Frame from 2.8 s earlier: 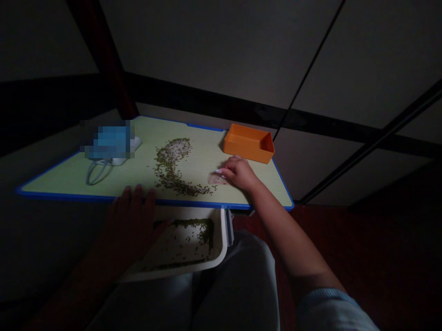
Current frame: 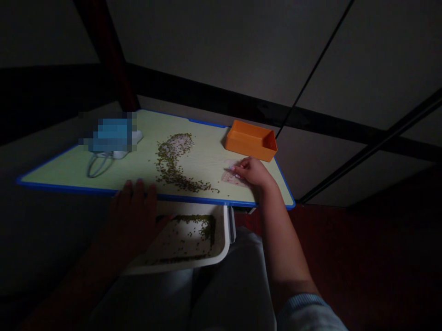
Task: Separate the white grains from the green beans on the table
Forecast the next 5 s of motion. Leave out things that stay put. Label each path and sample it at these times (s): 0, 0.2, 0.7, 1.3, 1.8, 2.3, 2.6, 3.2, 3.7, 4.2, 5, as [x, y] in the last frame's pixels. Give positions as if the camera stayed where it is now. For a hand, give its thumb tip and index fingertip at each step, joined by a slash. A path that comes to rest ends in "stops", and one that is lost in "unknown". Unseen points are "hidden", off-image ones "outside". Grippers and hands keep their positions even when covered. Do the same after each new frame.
clear pink plastic scraper: [232, 175] [228, 176] [229, 182] [241, 183] [240, 186] [237, 187] [240, 188] [231, 189] [229, 183] [225, 188] [232, 187]
right hand: [229, 169]/[240, 177] [225, 170]/[237, 176] [221, 176]/[237, 179] [230, 177]/[246, 178] [231, 181]/[245, 182] [227, 181]/[244, 183] [228, 184]/[245, 185] [219, 182]/[239, 184] [222, 177]/[239, 179] [215, 182]/[236, 183] [223, 179]/[242, 183]

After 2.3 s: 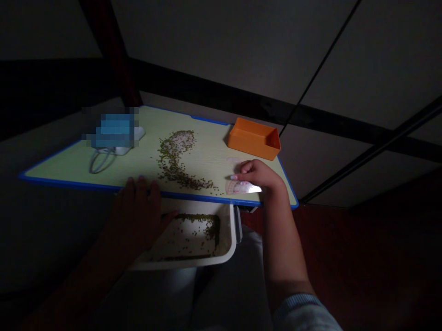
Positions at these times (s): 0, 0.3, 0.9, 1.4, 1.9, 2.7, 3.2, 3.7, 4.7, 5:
clear pink plastic scraper: [240, 185] [243, 186] [234, 187] [232, 181] [228, 186] [236, 185] [230, 181] [229, 174] [227, 178] [228, 179]
right hand: [230, 179]/[247, 181] [232, 182]/[248, 184] [223, 180]/[243, 182] [225, 175]/[242, 178] [218, 180]/[240, 181] [226, 177]/[245, 181] [223, 173]/[239, 181] [228, 166]/[241, 176] [223, 170]/[238, 178] [224, 171]/[240, 179]

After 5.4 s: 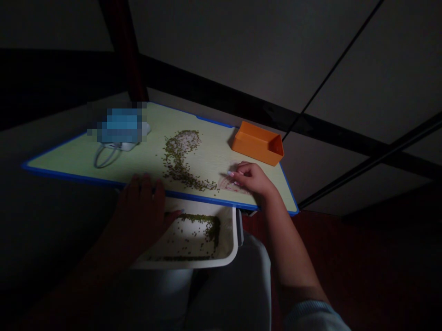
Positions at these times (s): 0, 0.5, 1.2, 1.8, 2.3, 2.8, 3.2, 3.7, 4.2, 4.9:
clear pink plastic scraper: [231, 182] [228, 181] [227, 176] [225, 174] [225, 175] [229, 171] [230, 167] [213, 171] [229, 182] [234, 184]
right hand: [228, 174]/[243, 183] [226, 172]/[238, 182] [228, 168]/[240, 179] [226, 165]/[237, 177] [227, 166]/[237, 178] [231, 164]/[239, 176] [232, 160]/[238, 171] [210, 164]/[219, 168] [225, 175]/[236, 180] [230, 177]/[244, 183]

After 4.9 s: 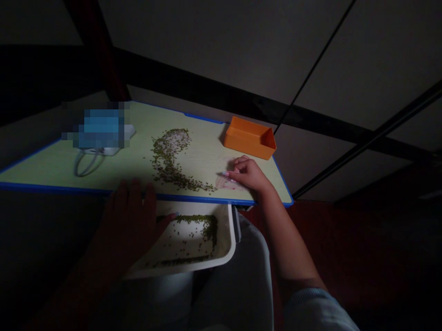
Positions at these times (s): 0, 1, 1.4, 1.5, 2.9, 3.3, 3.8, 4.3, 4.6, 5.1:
clear pink plastic scraper: [228, 181] [227, 180] [227, 182] [227, 182] [223, 183] [222, 186] stops
right hand: [223, 175]/[238, 180] [224, 173]/[239, 179] [222, 175]/[239, 180] [222, 176]/[238, 180] [218, 178]/[234, 181] [217, 179]/[236, 181] [213, 181]/[232, 184] [215, 180]/[234, 185] stops

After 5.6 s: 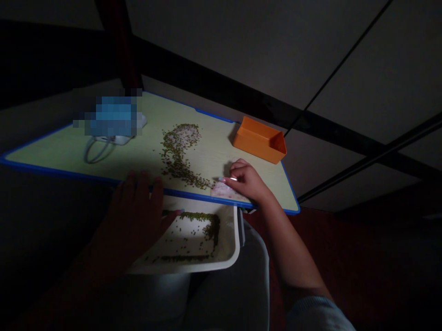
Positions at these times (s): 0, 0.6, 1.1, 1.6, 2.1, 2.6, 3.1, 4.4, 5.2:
clear pink plastic scraper: [223, 188] [228, 176] [231, 174] [229, 177] [235, 186] [237, 183] [236, 182] [233, 184] [230, 182]
right hand: [218, 180]/[237, 186] [231, 168]/[243, 180] [232, 165]/[243, 178] [231, 168]/[242, 180] [229, 178]/[247, 185] [236, 175]/[253, 184] [234, 175]/[250, 185] [232, 176]/[247, 186] [229, 174]/[243, 185]

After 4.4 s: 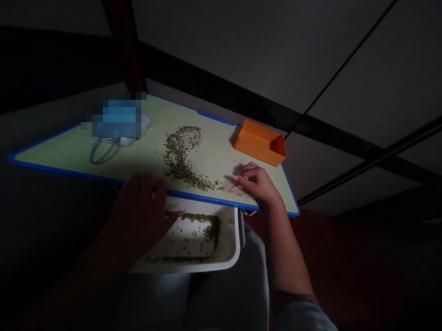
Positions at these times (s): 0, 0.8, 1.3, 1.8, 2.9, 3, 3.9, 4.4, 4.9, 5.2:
clear pink plastic scraper: [234, 186] [231, 184] [233, 185] [235, 177] [230, 175] [228, 176] [233, 168] [235, 167] [238, 167] [260, 172]
right hand: [233, 178]/[247, 187] [230, 176]/[244, 187] [231, 178]/[246, 188] [238, 170]/[246, 182] [235, 168]/[243, 180] [233, 168]/[242, 180] [241, 163]/[245, 176] [246, 163]/[248, 170] [251, 161]/[250, 169] [274, 159]/[260, 169]

